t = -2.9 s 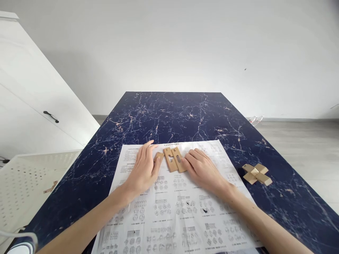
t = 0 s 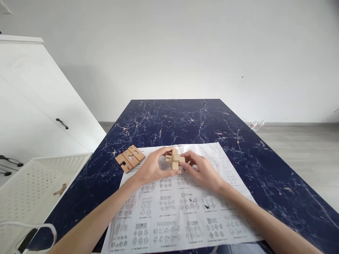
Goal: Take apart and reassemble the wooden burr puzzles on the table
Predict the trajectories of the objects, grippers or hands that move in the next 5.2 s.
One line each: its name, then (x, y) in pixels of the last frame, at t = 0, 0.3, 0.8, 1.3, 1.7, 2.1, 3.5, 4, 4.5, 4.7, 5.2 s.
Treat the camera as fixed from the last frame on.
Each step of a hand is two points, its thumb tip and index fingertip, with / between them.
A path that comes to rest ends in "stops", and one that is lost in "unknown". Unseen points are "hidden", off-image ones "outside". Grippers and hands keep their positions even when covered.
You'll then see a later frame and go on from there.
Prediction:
pale notched wooden bar marked G: (174, 159) (177, 161) (177, 160) (174, 168) (176, 170) (174, 170) (174, 171) (171, 166) (182, 163) (179, 166) hidden
pale wooden bar with small square notch: (175, 162) (177, 164) (177, 165) (181, 173) (182, 177) (181, 178) (179, 169) (176, 166) (164, 150) (163, 149) (177, 166)
pale notched wooden bar marked 3: (175, 159) (177, 162) (177, 162) (182, 169) (184, 175) (184, 176) (181, 170) (181, 166) (165, 153) (165, 152) (178, 169)
left hand: (183, 171)/(178, 151) (184, 172)/(181, 153) (185, 174)/(180, 153) (186, 182)/(181, 160) (184, 189)/(184, 166) (183, 190)/(186, 162) (185, 181)/(182, 152) (184, 179)/(182, 151) (168, 151)/(170, 142) (161, 146)/(172, 146) (184, 171)/(183, 151)
right hand: (181, 162)/(179, 161) (184, 163)/(183, 163) (184, 163)/(182, 164) (182, 171)/(179, 173) (180, 173)/(186, 183) (181, 174)/(180, 182) (182, 171)/(180, 172) (187, 161)/(175, 161) (179, 170)/(181, 157) (178, 172)/(179, 156) (182, 168)/(179, 166)

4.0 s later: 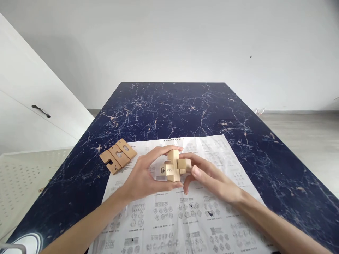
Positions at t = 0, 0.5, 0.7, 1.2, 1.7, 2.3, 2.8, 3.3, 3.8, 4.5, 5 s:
pale notched wooden bar marked G: (168, 170) (181, 162) (177, 167) hidden hidden (175, 165) (175, 165) (171, 166) (163, 155) (142, 144) (136, 145)
pale wooden bar with small square notch: (174, 165) (159, 146) (158, 144) (178, 163) (182, 164) (166, 149) (166, 165) (166, 168) (160, 159) (138, 147) (133, 150)
pale notched wooden bar marked 3: (179, 164) (160, 149) (160, 148) (178, 167) (175, 169) (184, 149) (187, 163) (177, 165) (167, 152) (146, 141) (141, 142)
left hand: (185, 189)/(182, 151) (164, 152)/(166, 138) (154, 145)/(169, 143) (185, 180)/(183, 151) (183, 181)/(183, 149) (173, 158)/(164, 138) (171, 178)/(171, 155) (178, 186)/(176, 151) (172, 162)/(168, 142) (150, 146)/(145, 142) (149, 154)/(135, 134)
right hand: (189, 168)/(173, 163) (177, 172)/(180, 155) (176, 175)/(178, 155) (182, 174)/(177, 170) (183, 174)/(179, 173) (192, 154)/(186, 153) (194, 160)/(183, 157) (188, 164)/(178, 156) (188, 163)/(176, 155) (188, 165)/(177, 160) (187, 167)/(177, 161)

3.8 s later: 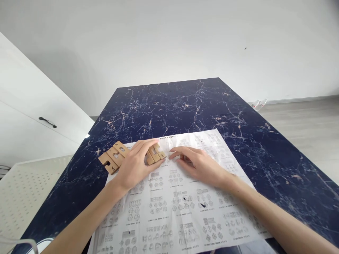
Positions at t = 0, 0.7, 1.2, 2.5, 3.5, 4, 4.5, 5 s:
flat brown wooden piece with C-shaped notch: (108, 163) (108, 163) (108, 163) (108, 163) (101, 177) (100, 176) (100, 177) (99, 180)
flat brown wooden piece with T-shaped slot: (115, 156) hidden hidden hidden (111, 163) stops
flat brown wooden piece with closed oval slot: (122, 150) hidden hidden hidden (118, 157) stops
pale notched wooden bar marked G: (155, 154) (136, 145) (131, 147) (130, 146) (126, 150) stops
pale wooden bar with small square notch: (150, 157) (132, 148) (128, 151) (126, 150) (122, 153) stops
pale notched wooden bar marked 3: (159, 151) (140, 143) (136, 143) (135, 143) (132, 145) stops
left hand: (164, 160)/(160, 142) (144, 147)/(140, 143) (144, 154)/(130, 137) (139, 148)/(134, 138) (125, 165)/(110, 148) (127, 165)/(106, 144) (127, 164)/(110, 145) (126, 167)/(110, 149)
right hand: (179, 160)/(168, 153) (179, 162)/(169, 158) (179, 163)/(169, 159) (180, 165)/(171, 160) (200, 198)/(188, 186) (224, 201)/(213, 187) (224, 199)/(215, 187) (228, 198)/(218, 188)

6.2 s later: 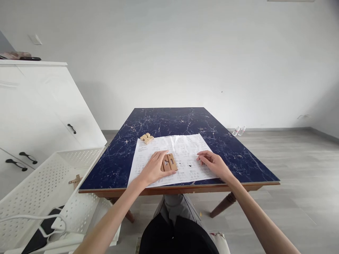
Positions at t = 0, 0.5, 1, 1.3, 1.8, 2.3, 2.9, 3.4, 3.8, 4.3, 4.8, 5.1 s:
flat brown wooden piece with C-shaped notch: (162, 165) (159, 166) (157, 166) (157, 167) (156, 168) (154, 170) (152, 162) (159, 163) (164, 164) (164, 165) (165, 164) (163, 166)
flat brown wooden piece with T-shaped slot: (166, 164) (163, 169) (165, 178) stops
flat brown wooden piece with closed oval slot: (172, 162) (172, 163) (172, 163) (172, 163) (173, 163) (173, 160) (172, 159) (177, 153) (173, 155) (172, 156) (171, 157) (170, 159)
left hand: (177, 172)/(170, 152) (167, 174)/(160, 153) (165, 173)/(160, 155) (166, 175)/(160, 155) (164, 175)/(160, 156) (166, 179)/(157, 166) (156, 160)/(149, 170) (160, 157)/(161, 165) (165, 164)/(168, 161) (165, 162)/(168, 165) (165, 163)/(168, 163) (165, 163)/(167, 167)
right hand: (199, 156)/(198, 157) (201, 156)/(199, 156) (201, 155)/(200, 155) (202, 155)/(200, 156) (177, 163)/(177, 162) (175, 163)/(175, 160) (176, 160)/(176, 160) (181, 156)/(181, 158) (176, 159)/(178, 161) (173, 162)/(176, 163) (175, 163)/(174, 162) (172, 165)/(173, 166)

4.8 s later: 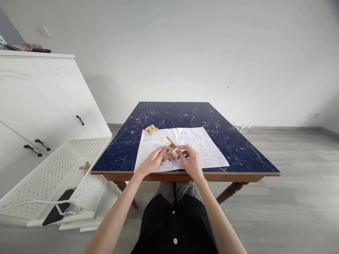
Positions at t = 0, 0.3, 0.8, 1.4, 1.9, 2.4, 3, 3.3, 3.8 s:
flat brown wooden piece with C-shaped notch: (168, 150) (166, 152) (165, 149) (170, 145) (170, 147) (169, 145) (168, 144) (168, 143) (162, 140)
flat brown wooden piece with closed oval slot: (174, 145) (173, 147) (172, 147) (172, 143) (169, 149) (167, 148) (166, 148) (166, 147) (161, 144)
right hand: (177, 150)/(177, 150) (175, 152)/(176, 153) (175, 154)/(176, 154) (177, 150)/(177, 151) (174, 154)/(173, 155) (173, 155)/(171, 156) (173, 154)/(171, 154) (173, 154)/(171, 154) (170, 154)/(174, 150)

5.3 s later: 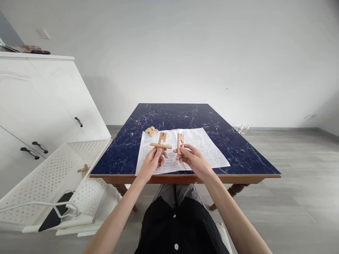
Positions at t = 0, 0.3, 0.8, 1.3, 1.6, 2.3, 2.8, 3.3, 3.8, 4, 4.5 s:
flat brown wooden piece with C-shaped notch: (161, 143) (163, 142) (164, 143) (162, 144) (164, 144) (168, 146) (170, 148) (167, 150) (168, 151) (169, 150) (169, 145)
flat brown wooden piece with T-shaped slot: (181, 144) (176, 146) (176, 148) (175, 147) (176, 147) (178, 151) (176, 155) (170, 156) (171, 156) (172, 155) (174, 151)
flat brown wooden piece with closed oval slot: (161, 146) (162, 147) (164, 148) (163, 148) (164, 148) (167, 150) (168, 153) (168, 154) (170, 154) (171, 153) (170, 149)
left hand: (164, 148)/(166, 152) (165, 149)/(167, 154) (167, 150)/(170, 154) (168, 151)/(169, 156) (168, 151)/(168, 158) (170, 153)/(168, 164) (173, 157)/(168, 168) (173, 162)/(171, 169) (174, 166)/(173, 166) (174, 166)/(174, 167) (175, 160)/(175, 165)
right hand: (180, 146)/(179, 149) (178, 150)/(176, 147) (178, 153)/(177, 142) (178, 149)/(178, 141) (179, 148)/(180, 146) (179, 154)/(180, 146) (177, 153)/(177, 148) (171, 154)/(170, 156) (170, 153)/(170, 153) (171, 153)/(173, 151) (173, 143)/(173, 154)

